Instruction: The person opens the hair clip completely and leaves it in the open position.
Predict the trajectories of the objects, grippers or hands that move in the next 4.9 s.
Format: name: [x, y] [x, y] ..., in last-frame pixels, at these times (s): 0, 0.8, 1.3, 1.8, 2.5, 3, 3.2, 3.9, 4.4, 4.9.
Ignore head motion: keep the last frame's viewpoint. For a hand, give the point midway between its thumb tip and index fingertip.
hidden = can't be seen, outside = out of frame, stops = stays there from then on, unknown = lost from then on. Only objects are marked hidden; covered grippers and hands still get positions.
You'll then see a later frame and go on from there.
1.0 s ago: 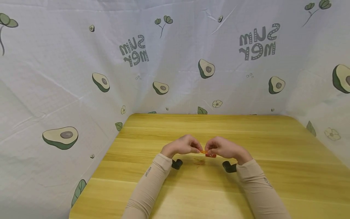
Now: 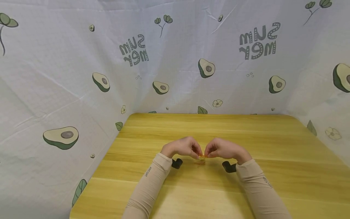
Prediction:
yellow hair clip: [202, 157] [203, 160] [202, 165] [202, 168] [202, 170] stops
left hand: [207, 159] [205, 166] [205, 169] [204, 171] [203, 173] [203, 172] [203, 173] [204, 173] [210, 163] [214, 151]
right hand: [214, 158] [215, 164] [214, 167] [214, 170] [214, 171] [214, 172] [214, 172] [215, 170] [219, 161] [222, 152]

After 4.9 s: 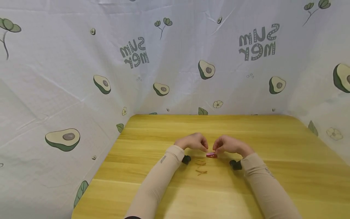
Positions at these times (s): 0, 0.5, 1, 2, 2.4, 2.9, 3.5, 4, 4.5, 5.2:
left hand: [214, 151] [215, 154] [215, 155] [214, 154] [214, 155] [214, 153] [213, 152] [216, 152] [215, 152] [218, 158]

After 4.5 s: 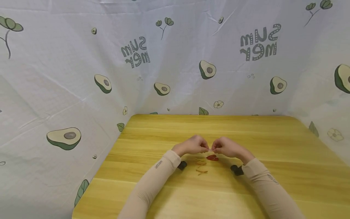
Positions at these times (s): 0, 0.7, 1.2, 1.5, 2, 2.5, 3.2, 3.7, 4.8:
pink hair clip: [211, 150] [215, 156] [217, 159] [218, 160] [217, 162] stops
left hand: [215, 152] [219, 158] [223, 162] [222, 162] [221, 164] [220, 165] [219, 167] [217, 158] [215, 156]
right hand: [220, 153] [224, 158] [228, 161] [228, 163] [228, 165] [228, 167] [229, 168] [229, 161] [223, 156]

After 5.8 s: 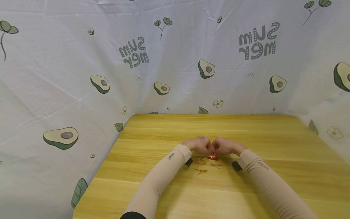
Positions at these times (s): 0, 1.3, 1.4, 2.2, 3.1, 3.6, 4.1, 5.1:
red hair clip: [212, 154] [212, 148] [212, 147] [212, 149] [212, 153] [215, 158] [215, 164] [216, 171]
left hand: [213, 153] [217, 148] [217, 147] [217, 150] [216, 156] [217, 160] [218, 167] [220, 175]

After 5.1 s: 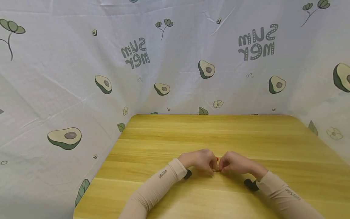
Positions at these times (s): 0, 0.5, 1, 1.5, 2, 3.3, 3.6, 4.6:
left hand: [220, 175] [221, 175] [221, 176] [221, 177] [220, 170] [215, 159] stops
right hand: [229, 173] [229, 174] [230, 175] [230, 175] [230, 170] [226, 159] stops

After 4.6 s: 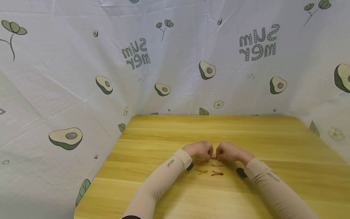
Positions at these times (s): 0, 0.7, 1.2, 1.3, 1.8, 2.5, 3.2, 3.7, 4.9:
red hair clip: [214, 158] [214, 155] [214, 151] [214, 151] [214, 151] [215, 152] [215, 153] [216, 155] [216, 159]

